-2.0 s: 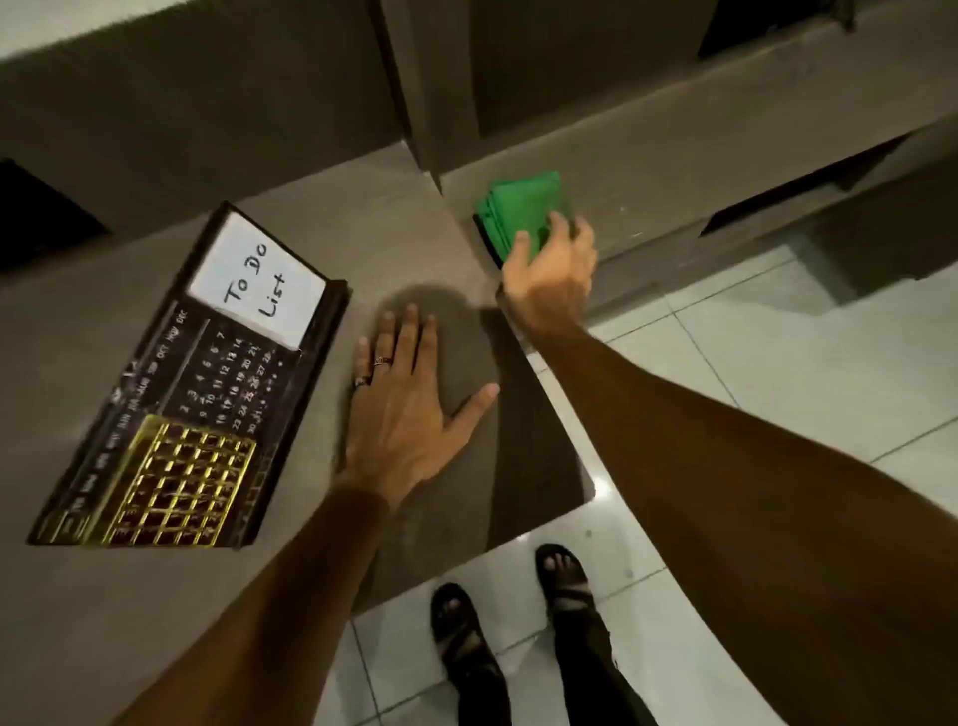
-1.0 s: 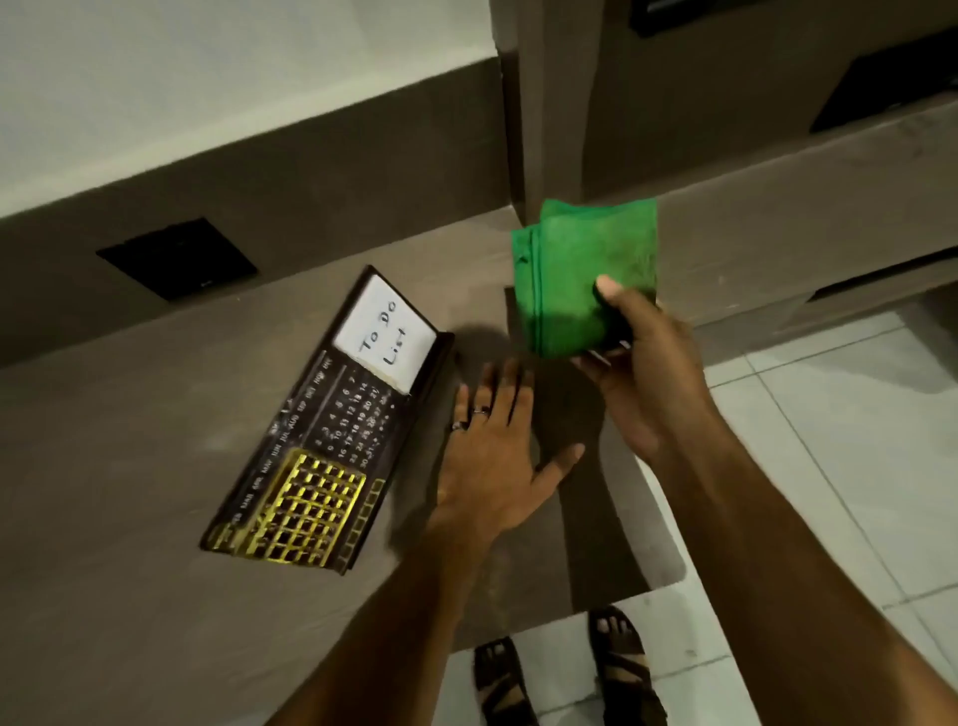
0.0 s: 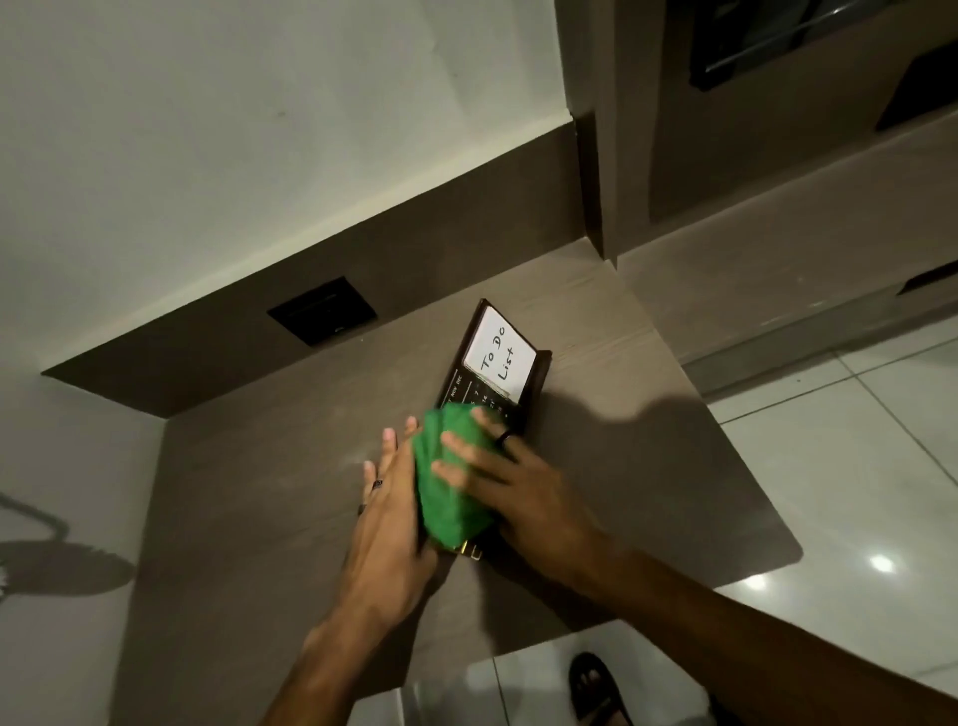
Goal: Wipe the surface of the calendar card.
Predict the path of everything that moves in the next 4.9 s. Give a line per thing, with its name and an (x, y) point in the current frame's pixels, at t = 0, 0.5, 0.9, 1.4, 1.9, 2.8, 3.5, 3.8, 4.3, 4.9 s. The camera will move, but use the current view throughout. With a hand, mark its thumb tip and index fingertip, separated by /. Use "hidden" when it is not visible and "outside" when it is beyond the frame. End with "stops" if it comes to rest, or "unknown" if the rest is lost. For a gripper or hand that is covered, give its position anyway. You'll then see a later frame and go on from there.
green cleaning rag: (454, 473) (496, 421) (496, 401) (519, 424) (521, 406) (545, 355) (488, 531) (555, 338) (570, 324) (581, 365)
left hand: (448, 524)/(417, 418) (440, 522)/(412, 414) (438, 522)/(418, 416) (442, 518)/(415, 414) (441, 515)/(414, 417) (429, 523)/(416, 415) (435, 514)/(409, 415) (435, 521)/(415, 414) (438, 518)/(412, 414) (443, 516)/(411, 417)
right hand: (496, 499)/(438, 458) (526, 447)/(480, 403) (529, 438)/(487, 376) (539, 463)/(505, 400) (552, 448)/(524, 390) (562, 406)/(554, 346) (530, 605)/(487, 520) (575, 371)/(569, 307) (590, 380)/(597, 310) (614, 406)/(571, 367)

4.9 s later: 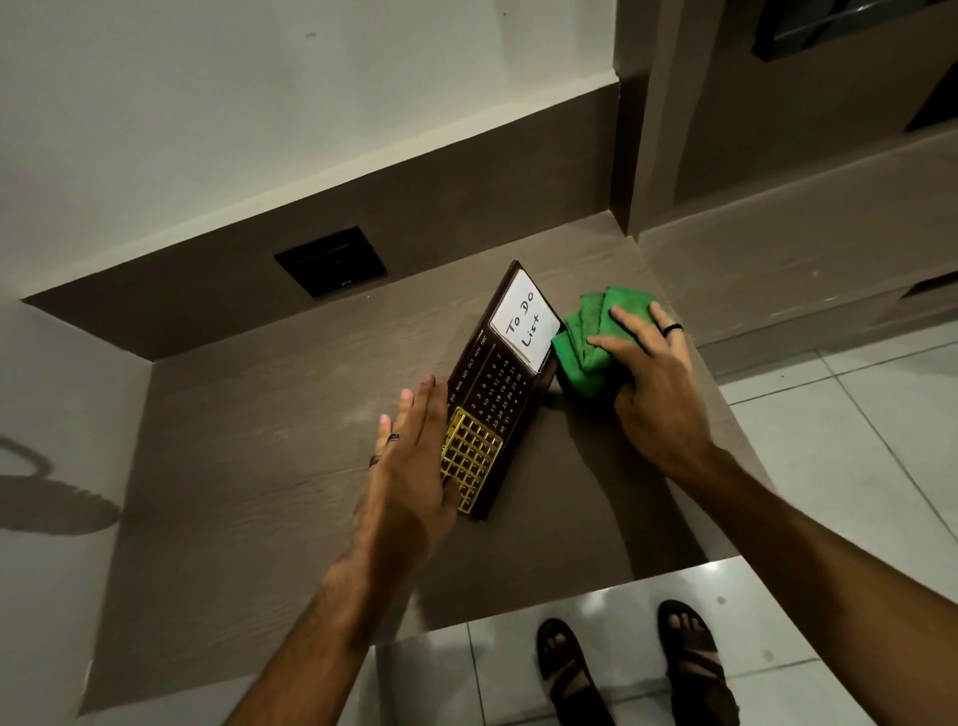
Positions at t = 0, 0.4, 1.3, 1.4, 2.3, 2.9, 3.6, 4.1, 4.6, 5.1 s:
green cleaning rag: (603, 338) (585, 328) (566, 325) (581, 303) (485, 558) (455, 466) (476, 399) (566, 281) (616, 325) (581, 338)
left hand: (456, 477)/(432, 375) (455, 476)/(434, 378) (449, 474)/(435, 381) (452, 476)/(435, 383) (449, 474)/(429, 370) (483, 481)/(436, 413) (447, 482)/(423, 400) (461, 484)/(416, 392) (465, 467)/(442, 363) (473, 457)/(442, 358)
right hand: (632, 381)/(593, 340) (606, 363)/(569, 332) (580, 376)/(561, 316) (590, 331)/(581, 279) (497, 613)/(457, 555) (496, 499)/(439, 449) (503, 434)/(455, 394) (597, 298)/(563, 243) (646, 371)/(640, 298) (635, 375)/(601, 316)

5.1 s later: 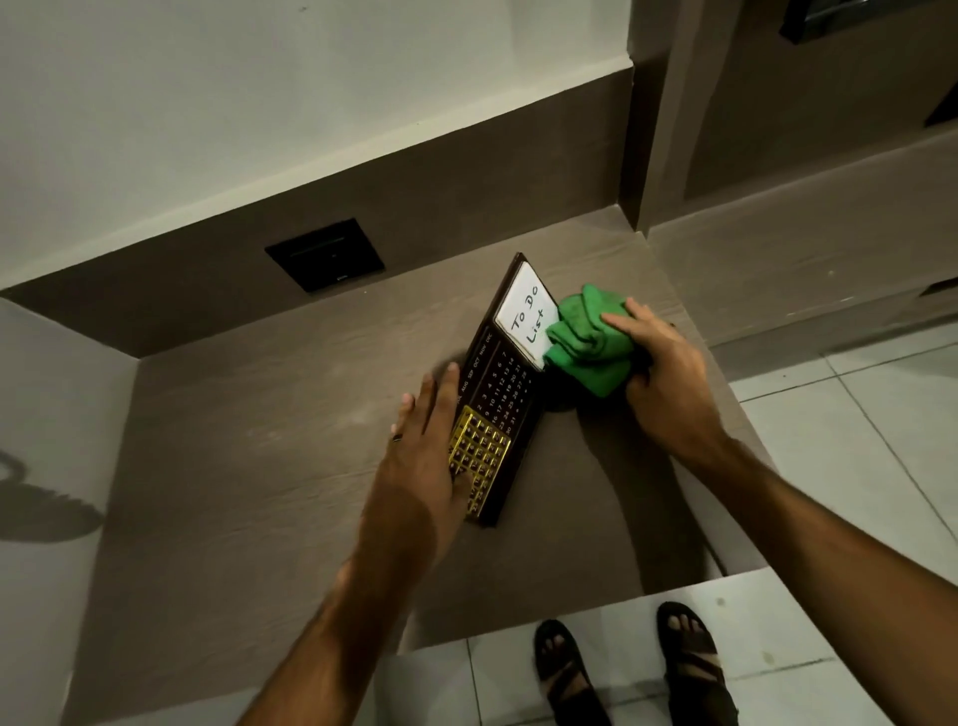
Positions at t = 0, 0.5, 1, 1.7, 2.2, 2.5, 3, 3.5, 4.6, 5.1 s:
green cleaning rag: (593, 340) (588, 318) (551, 337) (546, 398) (598, 361) (617, 376) (638, 413) (610, 458) (606, 344) (551, 379)
left hand: (476, 465)/(444, 361) (476, 464)/(442, 358) (476, 466)/(443, 362) (476, 466)/(446, 362) (475, 470)/(446, 364) (474, 466)/(444, 360) (475, 465)/(447, 358) (474, 467)/(446, 358) (479, 472)/(449, 357) (476, 455)/(466, 335)
right hand: (647, 379)/(612, 315) (623, 353)/(594, 293) (563, 388)/(547, 329) (556, 452)/(544, 387) (521, 535)/(490, 483) (631, 393)/(667, 353) (638, 413)/(671, 363) (656, 522)/(598, 468) (609, 358)/(616, 335) (580, 402)/(546, 362)

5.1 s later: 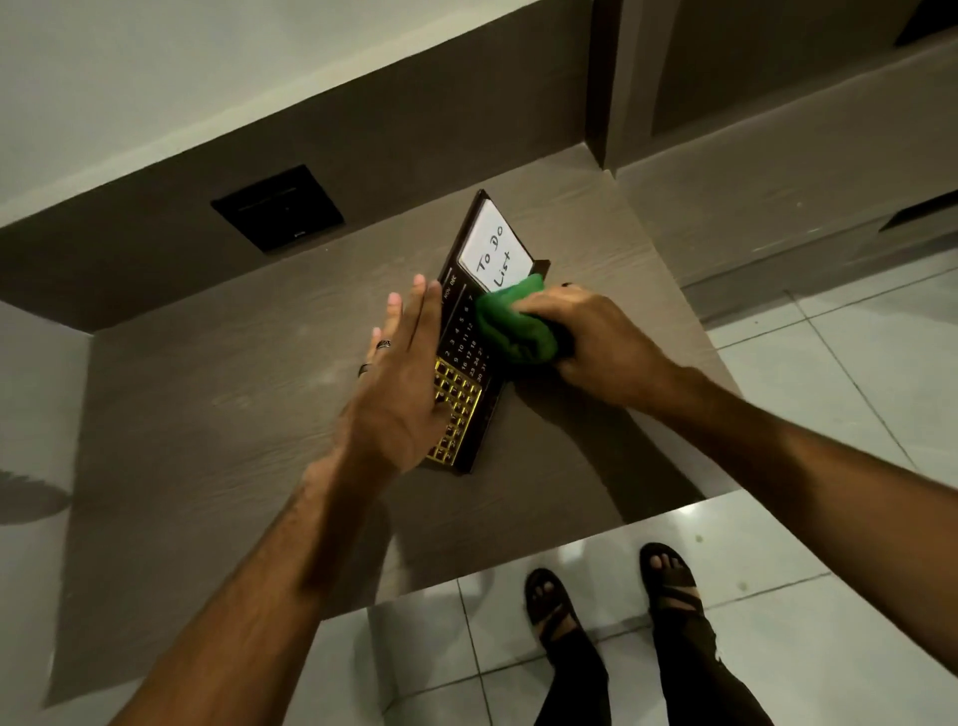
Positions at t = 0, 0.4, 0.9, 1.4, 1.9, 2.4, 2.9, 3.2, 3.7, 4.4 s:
green cleaning rag: (518, 320) (529, 301) (528, 283) (537, 260) (522, 284) (541, 280) (526, 313) (554, 184) (577, 247) (548, 251)
right hand: (550, 343)/(513, 304) (545, 326)/(531, 302) (541, 296)/(522, 285) (560, 271)/(537, 259) (541, 320)/(512, 285) (575, 338)/(529, 292) (538, 354)/(510, 324) (592, 216)/(566, 174) (623, 249)/(584, 224) (588, 233)/(549, 223)

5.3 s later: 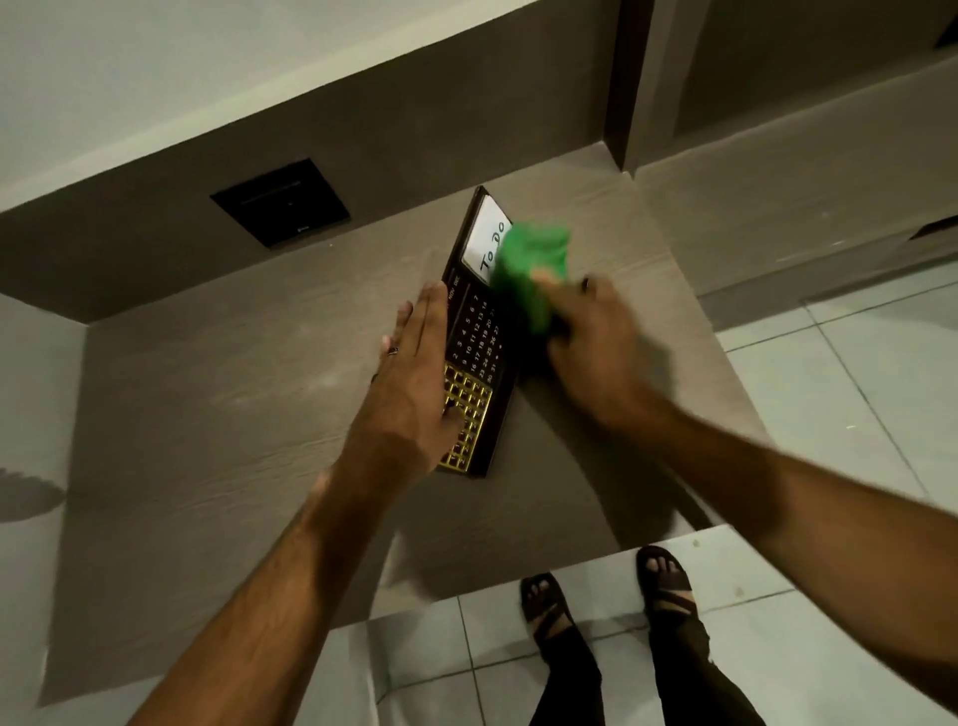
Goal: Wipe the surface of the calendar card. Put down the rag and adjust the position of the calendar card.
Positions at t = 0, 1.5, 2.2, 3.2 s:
green cleaning rag: (531, 274) (496, 558) (701, 213) (707, 232)
brown and gold desk calendar with To Do List card: (477, 332) (477, 332) (477, 332) (443, 329)
left hand: (462, 409)/(437, 281) (461, 406)/(442, 277) (666, 395)/(617, 325) (433, 442)/(398, 324)
right hand: (557, 327)/(536, 289) (543, 545)/(495, 520) (716, 262)/(703, 216) (530, 332)/(530, 261)

